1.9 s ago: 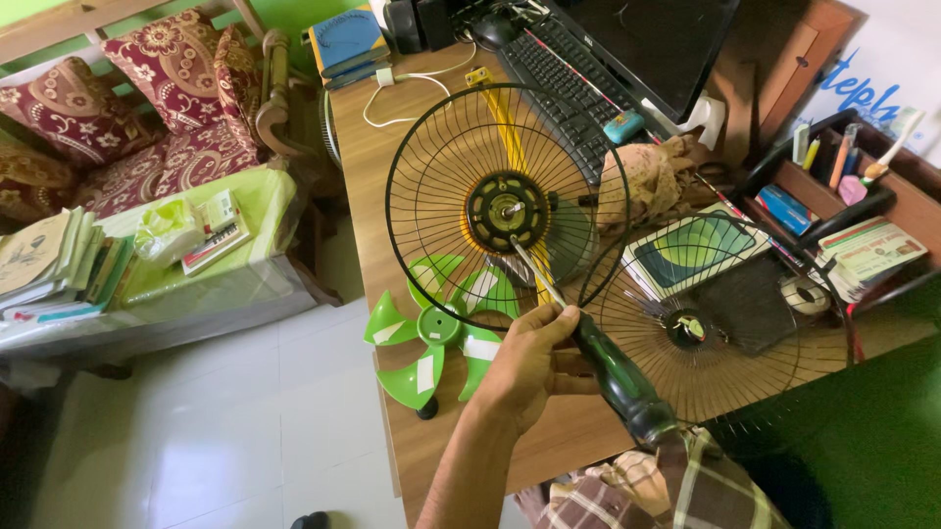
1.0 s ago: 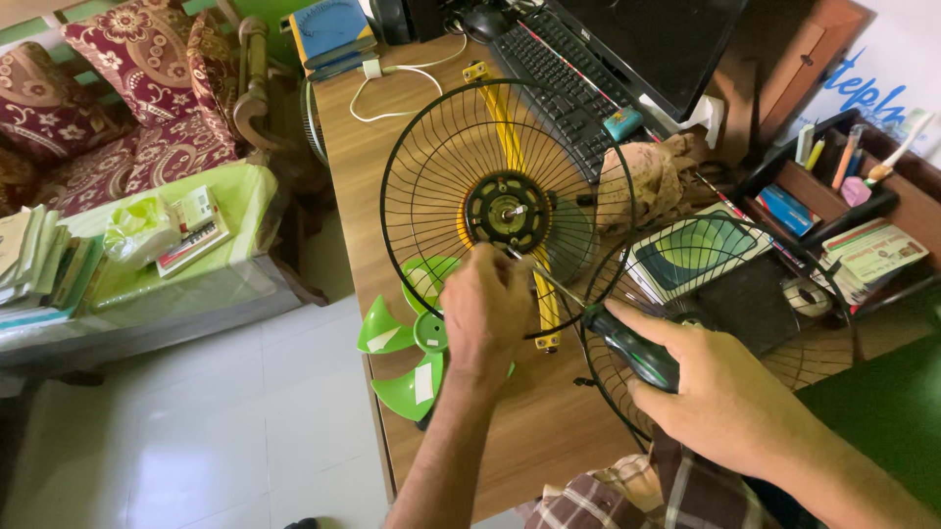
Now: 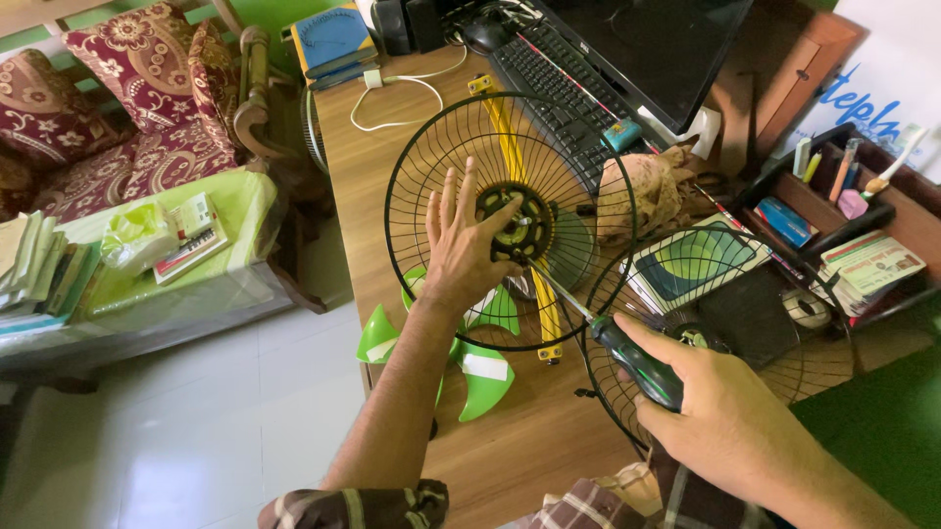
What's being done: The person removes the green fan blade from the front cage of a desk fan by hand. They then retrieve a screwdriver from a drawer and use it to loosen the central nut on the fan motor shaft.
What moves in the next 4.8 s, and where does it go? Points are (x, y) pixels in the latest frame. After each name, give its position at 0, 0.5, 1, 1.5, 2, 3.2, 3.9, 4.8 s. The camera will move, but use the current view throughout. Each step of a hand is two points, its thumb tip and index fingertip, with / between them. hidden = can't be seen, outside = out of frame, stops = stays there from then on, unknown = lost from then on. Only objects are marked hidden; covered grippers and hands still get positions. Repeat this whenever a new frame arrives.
green and black screwdriver: (607, 332) (601, 333) (600, 328) (615, 314) (612, 308) (605, 327) stops
left hand: (519, 280)/(520, 201) (519, 278)/(522, 210) (514, 271)/(519, 230) (518, 281)/(518, 233) (506, 249)/(519, 235) (502, 250)/(517, 232) (500, 255)/(516, 232) (499, 268)/(517, 234)
right hand: (639, 403)/(620, 317) (623, 400)/(616, 317) (614, 347)/(609, 362) (647, 319)/(626, 297) (641, 355)/(626, 302) (635, 380)/(626, 322) stops

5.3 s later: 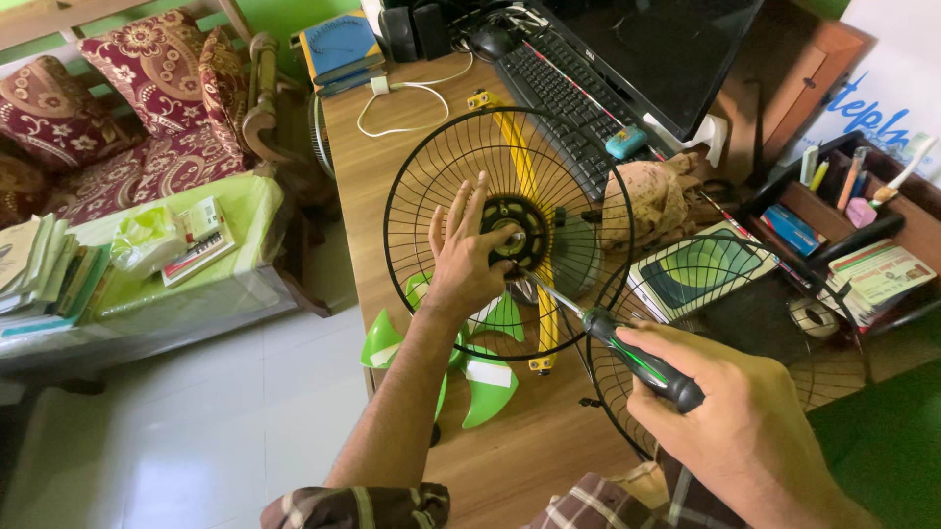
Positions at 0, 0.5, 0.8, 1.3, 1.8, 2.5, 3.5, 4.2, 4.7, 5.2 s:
green and black screwdriver: (609, 329) (607, 330) (605, 330) (604, 330) (579, 340) (584, 340) (594, 317) (590, 326) (609, 327) (611, 291)
left hand: (501, 270)/(518, 236) (502, 269)/(518, 236) (502, 269)/(518, 237) (500, 269)/(518, 236) (506, 245)/(513, 234) (504, 248)/(507, 236) (404, 210)/(427, 193) (431, 262)/(444, 216) (430, 265)/(438, 217) (436, 265)/(447, 218)
right hand: (638, 387)/(633, 328) (635, 388)/(632, 330) (630, 386)/(628, 326) (632, 386)/(628, 327) (599, 394)/(599, 332) (615, 346)/(602, 369) (622, 363)/(612, 316) (599, 354)/(618, 314) (642, 352)/(634, 352) (642, 322)/(636, 288)

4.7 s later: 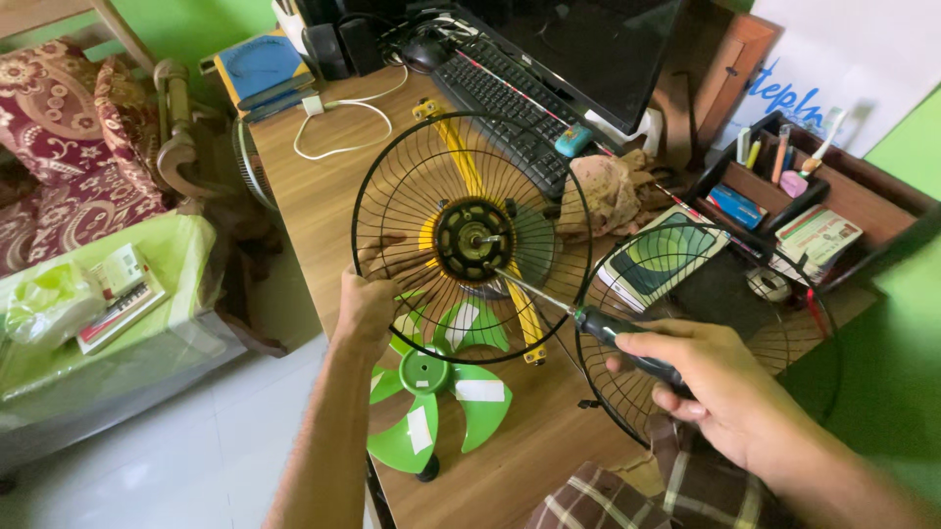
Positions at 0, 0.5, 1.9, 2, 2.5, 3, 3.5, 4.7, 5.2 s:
green and black screwdriver: (595, 322) (594, 287) (589, 289) (591, 281) (560, 264) (597, 269) (598, 249) (580, 262) (588, 253)
yellow desk fan with black rear cage: (473, 238) (479, 241) (468, 230) (468, 230) (460, 228) (457, 223) (464, 220) (465, 222) (454, 226)
left hand: (402, 288)/(402, 237) (409, 287)/(413, 238) (406, 279)/(406, 231) (406, 279)/(406, 233) (397, 277)/(392, 236) (348, 224)/(386, 227) (380, 263)/(393, 209) (378, 263)/(396, 214) (362, 270)/(378, 226)
right hand: (632, 342)/(622, 343) (630, 313)/(618, 281) (619, 306)/(623, 301) (619, 301)/(625, 288) (583, 280)/(589, 257) (637, 257)/(631, 273) (628, 257)/(621, 239) (610, 289)/(596, 262) (644, 233)/(625, 238)

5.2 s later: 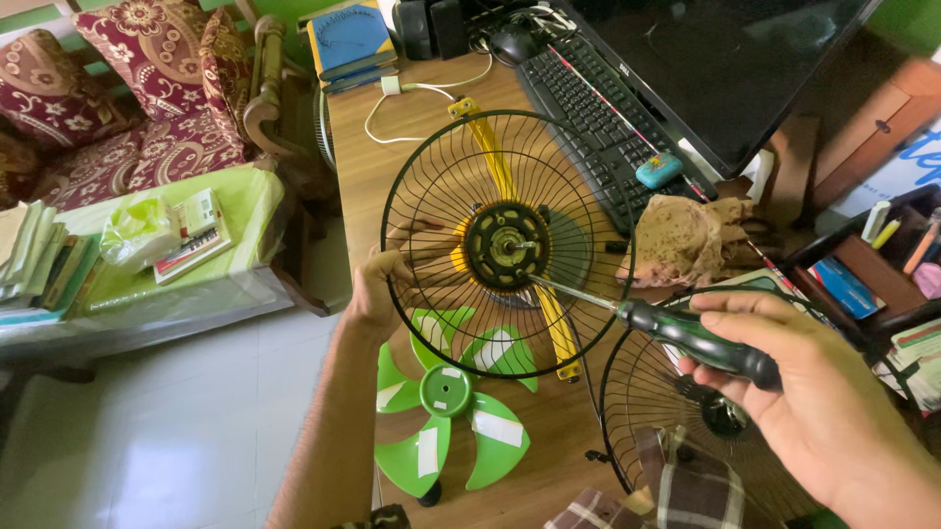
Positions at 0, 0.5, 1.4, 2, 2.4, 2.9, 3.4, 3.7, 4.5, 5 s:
green and black screwdriver: (644, 319) (603, 358) (624, 339) (601, 315) (611, 322) (618, 317) (602, 325) (600, 321) (622, 313) (613, 292)
left hand: (403, 273)/(428, 229) (405, 271)/(436, 224) (405, 264)/(439, 219) (404, 266)/(432, 224) (398, 265)/(427, 226) (407, 260)/(431, 232) stops
right hand: (716, 317)/(692, 312) (640, 428)/(616, 362) (657, 362)/(665, 356) (644, 308)/(632, 297) (633, 360)/(622, 321) (635, 336)/(635, 306) (629, 362)/(659, 349) (618, 371)/(622, 331) (645, 319)/(656, 325) (645, 315)/(630, 280)

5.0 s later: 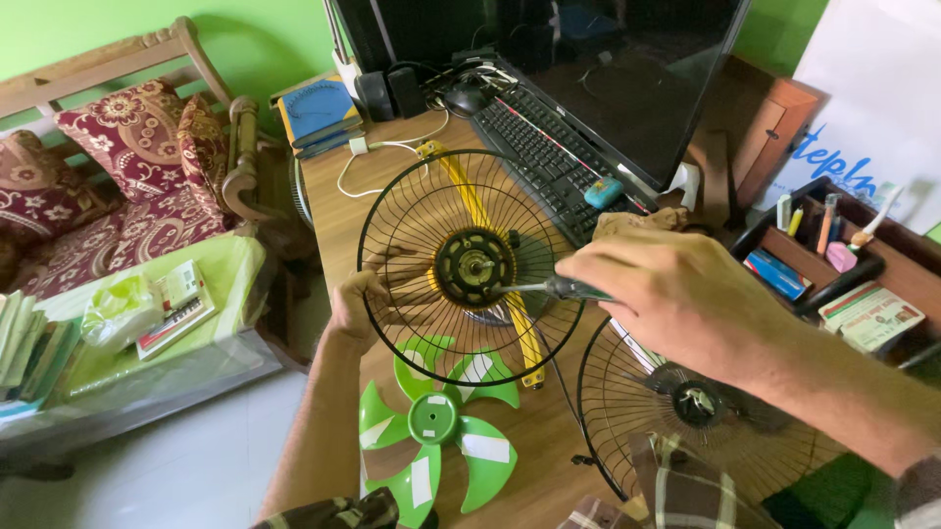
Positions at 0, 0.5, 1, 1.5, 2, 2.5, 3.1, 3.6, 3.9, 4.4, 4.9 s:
green and black screwdriver: (563, 287) (565, 309) (546, 308) (540, 312) (523, 305) (536, 318) (539, 316) (536, 305) (535, 315) (541, 302) (537, 312)
right hand: (594, 304)/(575, 273) (584, 318)/(587, 306) (576, 324)/(552, 300) (552, 332)/(571, 301) (576, 336)/(524, 304) (542, 339)/(553, 306) (541, 329)/(548, 266) (552, 310)/(556, 276) (547, 344)/(535, 298) (556, 314)/(560, 236) (546, 339)/(546, 263)

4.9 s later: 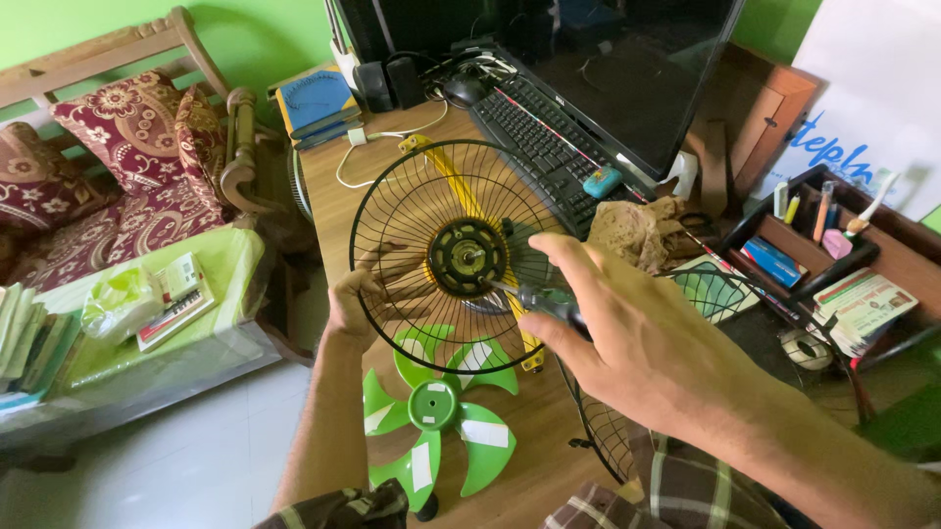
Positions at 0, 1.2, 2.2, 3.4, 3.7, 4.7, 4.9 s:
green and black screwdriver: (537, 297) (536, 295) (546, 295) (643, 313) (662, 337) (733, 405) (727, 413)
left hand: (373, 283)/(400, 243) (369, 286)/(394, 244) (366, 285)/(394, 242) (493, 299)/(483, 267) (517, 317)/(515, 293) (540, 381)/(540, 359) (549, 405)/(544, 389)
right hand: (545, 324)/(545, 248) (547, 333)/(547, 285) (584, 323)/(579, 278) (691, 359)/(687, 302) (718, 389)/(709, 326) (796, 464)/(793, 392) (790, 474)/(784, 402)

